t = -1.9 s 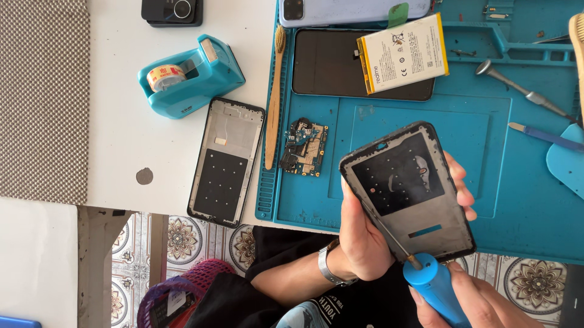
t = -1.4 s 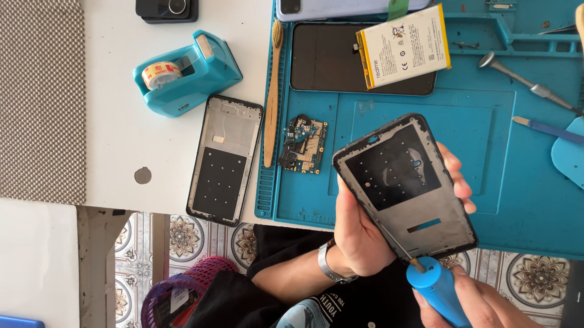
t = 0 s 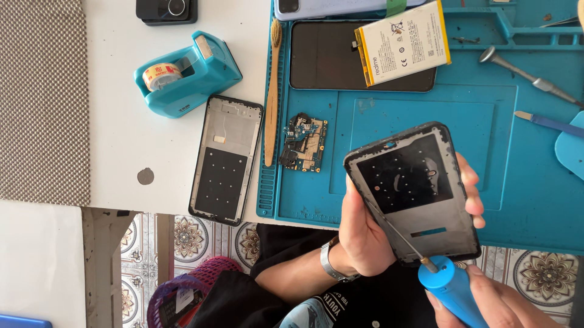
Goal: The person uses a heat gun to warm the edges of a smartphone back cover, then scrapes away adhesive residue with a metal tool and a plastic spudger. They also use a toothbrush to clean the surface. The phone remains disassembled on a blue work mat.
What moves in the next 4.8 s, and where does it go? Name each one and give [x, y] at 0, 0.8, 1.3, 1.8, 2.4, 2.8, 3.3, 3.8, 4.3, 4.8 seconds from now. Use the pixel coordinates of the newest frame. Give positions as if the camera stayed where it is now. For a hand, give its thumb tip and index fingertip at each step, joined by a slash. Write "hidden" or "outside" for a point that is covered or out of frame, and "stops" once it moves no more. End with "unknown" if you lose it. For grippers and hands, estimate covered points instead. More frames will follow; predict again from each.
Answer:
black and gray phone frame: [415, 195] [420, 201] [417, 203] [415, 197] [421, 196] [414, 196] [400, 193] [407, 194] [407, 196] [435, 186]
blue rotary glue remover tool: [448, 283] [441, 279] [432, 279] [422, 273] [443, 273] [460, 293] [451, 294] [443, 293] [444, 290] [459, 278]
left hand: [345, 170]/[453, 171] [349, 180]/[461, 184] [344, 185]/[455, 188] [343, 188]/[444, 184] [346, 188]/[434, 175] [338, 170]/[439, 174] [330, 174]/[426, 166] [329, 170]/[439, 180] [330, 173]/[441, 175] [419, 214]/[446, 141]
right hand: [436, 296]/[475, 265] [429, 292]/[472, 261] [419, 291]/[459, 258] [410, 287]/[449, 255] [426, 290]/[440, 258] [475, 283]/[447, 295] [467, 284]/[445, 288] [454, 303]/[446, 289] [434, 306]/[446, 289] [445, 293]/[471, 272]

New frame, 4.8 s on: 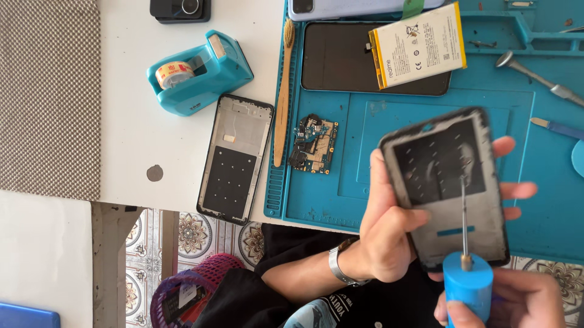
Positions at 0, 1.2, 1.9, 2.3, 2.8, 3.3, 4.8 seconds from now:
black and gray phone frame: [446, 188] [481, 177] [488, 179] [460, 164] [450, 167] [454, 172] [453, 173]
blue rotary glue remover tool: [468, 282] [466, 279] [457, 278] [448, 277] [434, 270] [428, 277] [440, 273]
left hand: [429, 216]/[458, 143] [430, 228]/[477, 128] [446, 219]/[481, 134] [442, 195]/[456, 142] [404, 177]/[465, 142] [394, 183]/[476, 151] [393, 183]/[474, 152]
right hand: [453, 297]/[481, 277] [454, 292]/[496, 274] [446, 295]/[490, 274] [439, 292]/[475, 277] [427, 285]/[456, 270] [422, 293]/[452, 269] [432, 289]/[461, 266]

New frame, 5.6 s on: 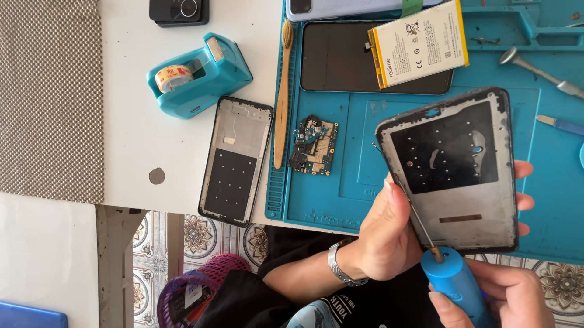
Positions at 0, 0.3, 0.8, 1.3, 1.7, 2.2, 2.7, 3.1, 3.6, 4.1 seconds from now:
blue rotary glue remover tool: [449, 275] [450, 273] [442, 275] [435, 273] [433, 268] [430, 264] [427, 263] [427, 262] stops
left hand: [393, 190]/[477, 152] [387, 178]/[480, 143] [386, 181]/[467, 149] [383, 179]/[465, 151] [383, 177]/[475, 152] [384, 179]/[466, 156] [382, 180]/[466, 159] [383, 182]/[469, 158] [383, 181]/[473, 157] [381, 180]/[475, 161]
right hand: [441, 287]/[482, 266] [443, 284]/[485, 264] [429, 286]/[465, 262] [420, 291]/[430, 258] [415, 284]/[426, 252] [413, 282]/[424, 249] [411, 278]/[421, 245] [411, 278]/[421, 243] [410, 278]/[422, 241] [408, 274]/[419, 240]

